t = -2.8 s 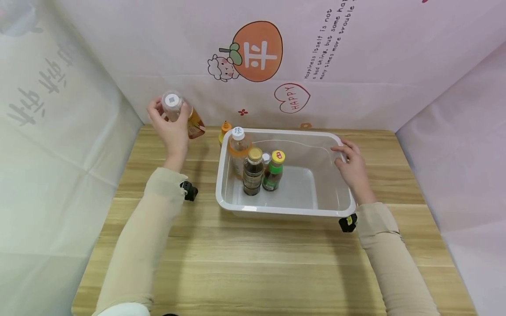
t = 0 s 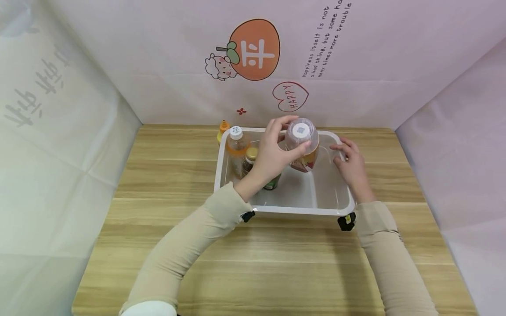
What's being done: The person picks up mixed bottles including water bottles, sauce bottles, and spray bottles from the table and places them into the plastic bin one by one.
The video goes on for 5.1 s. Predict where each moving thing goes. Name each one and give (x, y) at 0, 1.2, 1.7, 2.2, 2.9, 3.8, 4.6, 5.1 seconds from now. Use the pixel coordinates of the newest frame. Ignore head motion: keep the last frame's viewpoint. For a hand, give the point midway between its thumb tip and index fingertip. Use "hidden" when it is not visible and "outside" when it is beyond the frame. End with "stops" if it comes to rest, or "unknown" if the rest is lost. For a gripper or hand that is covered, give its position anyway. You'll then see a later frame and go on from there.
clear amber-liquid bottle with white cap: (303, 147) (301, 156) (298, 162) stops
left hand: (308, 130) (318, 137) (316, 143) (311, 146) (310, 146) (316, 136) (324, 110) (273, 92)

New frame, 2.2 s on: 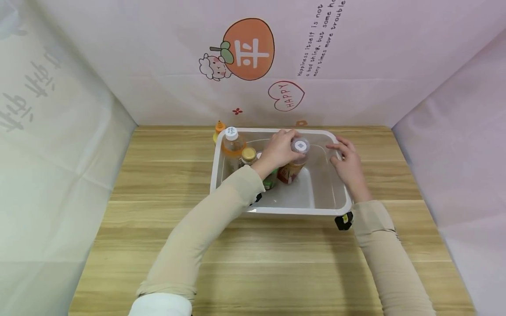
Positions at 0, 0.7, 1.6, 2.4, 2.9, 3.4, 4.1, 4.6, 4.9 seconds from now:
left hand: (307, 146) (306, 145) (312, 135) (319, 110) (268, 92) (219, 93) (216, 114) (222, 124) (222, 127)

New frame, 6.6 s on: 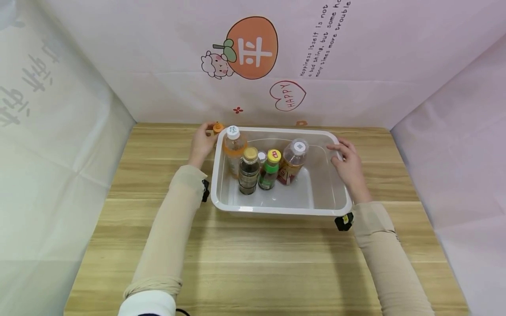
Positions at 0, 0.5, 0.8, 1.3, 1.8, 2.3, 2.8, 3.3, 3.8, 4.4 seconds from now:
yellow squeeze bottle with orange nozzle: (216, 134) (214, 141) (214, 141) (208, 148) (206, 149) (199, 144) (198, 126) (205, 112) (212, 102) (231, 104)
left hand: (223, 128) (218, 132) (219, 133) (211, 135) (206, 135) (199, 128) (198, 108) (203, 85) (212, 69) (235, 70)

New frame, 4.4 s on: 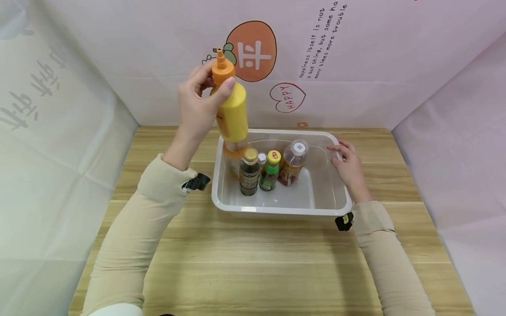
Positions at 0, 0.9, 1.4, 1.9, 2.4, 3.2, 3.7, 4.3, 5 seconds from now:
yellow squeeze bottle with orange nozzle: (230, 105) (282, 151) (292, 167) (295, 180) (291, 183) (289, 187) stops
left hand: (234, 73) (297, 126) (309, 148) (310, 166) (304, 169) (301, 176) (298, 179) stops

